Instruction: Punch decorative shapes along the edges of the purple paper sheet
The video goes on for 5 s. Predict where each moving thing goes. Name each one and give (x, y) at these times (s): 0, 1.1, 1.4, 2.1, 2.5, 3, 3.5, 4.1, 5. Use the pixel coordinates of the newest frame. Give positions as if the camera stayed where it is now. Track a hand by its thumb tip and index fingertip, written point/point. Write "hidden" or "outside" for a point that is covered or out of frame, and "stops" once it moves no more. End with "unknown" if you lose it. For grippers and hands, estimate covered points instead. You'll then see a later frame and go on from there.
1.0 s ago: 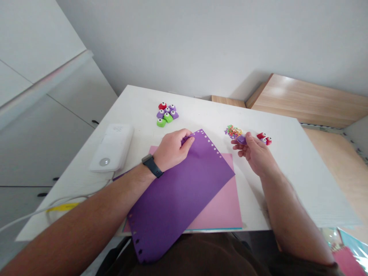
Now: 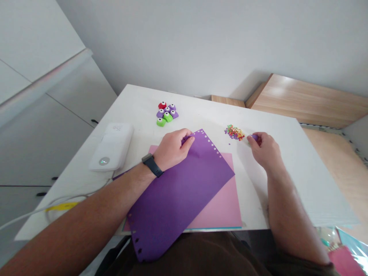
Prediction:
small purple craft punch: (174, 113) (174, 113) (174, 113) (174, 113) (178, 114) (220, 123) (226, 144) (228, 149) (226, 151)
right hand: (249, 137)/(251, 137) (251, 139)/(256, 135) (224, 135)/(227, 132) (175, 118)/(173, 111) (179, 118)/(178, 113) (218, 128)/(218, 120) (228, 146)/(224, 140) (227, 155)/(225, 145) (225, 155)/(222, 147)

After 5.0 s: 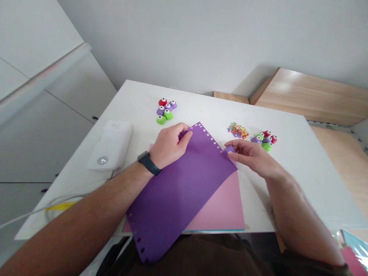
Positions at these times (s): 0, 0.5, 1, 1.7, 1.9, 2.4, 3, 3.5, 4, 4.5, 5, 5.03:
right hand: (228, 154)/(225, 146) (229, 154)/(225, 146) (227, 155)/(224, 147) (224, 159)/(220, 151) stops

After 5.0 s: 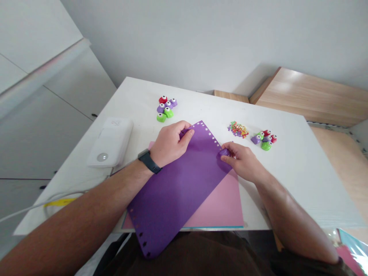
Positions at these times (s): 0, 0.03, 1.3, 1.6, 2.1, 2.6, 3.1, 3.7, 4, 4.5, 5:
small purple craft punch: (224, 153) (224, 153) (236, 138) (237, 140) (237, 141) (232, 150) (233, 151) (229, 154) stops
right hand: (223, 157)/(220, 153) (223, 157)/(220, 153) (238, 137)/(234, 139) (234, 142)/(234, 139) (235, 143)/(233, 139) (231, 153)/(227, 148) (231, 155)/(227, 150) (227, 159)/(224, 154) stops

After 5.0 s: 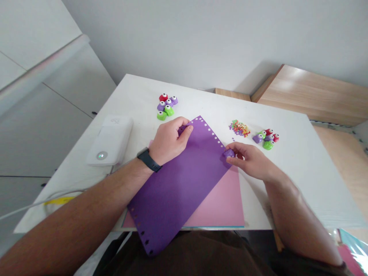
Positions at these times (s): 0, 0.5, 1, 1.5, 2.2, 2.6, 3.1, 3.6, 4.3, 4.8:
purple paper sheet: (176, 182) (176, 182) (176, 182) (176, 182) (176, 182) (176, 182) (176, 183) (176, 183) (175, 187) (176, 191)
small purple craft punch: (229, 154) (228, 154) (228, 153) (232, 148) (241, 137) (240, 139) (252, 136) (251, 142) (258, 137) (261, 139)
right hand: (227, 159)/(224, 154) (227, 158)/(224, 154) (226, 157)/(224, 153) (230, 153)/(228, 148) (242, 135)/(239, 139) (237, 142)/(236, 138) (246, 138)/(248, 135) (252, 138)/(252, 141) (249, 133)/(254, 131) (190, 115)/(193, 110)

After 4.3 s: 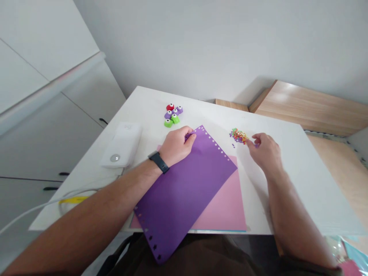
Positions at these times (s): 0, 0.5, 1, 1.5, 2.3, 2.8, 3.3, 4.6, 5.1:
small red craft punch: (170, 107) (170, 107) (170, 107) (170, 107) (170, 107) (170, 103) (214, 116) (236, 149) (238, 147)
right hand: (248, 141)/(252, 138) (195, 123)/(198, 119) (184, 112)/(183, 102) (183, 112)/(183, 109) (175, 105)/(179, 104) (173, 101)/(173, 100) (216, 113)/(221, 114) (239, 149)/(232, 143) (237, 152)/(234, 145)

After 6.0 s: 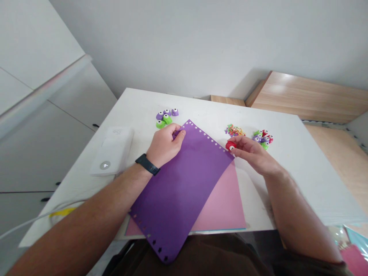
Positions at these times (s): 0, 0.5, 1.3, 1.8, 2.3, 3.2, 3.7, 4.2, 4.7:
small red craft punch: (231, 146) (231, 147) (231, 148) (230, 151) stops

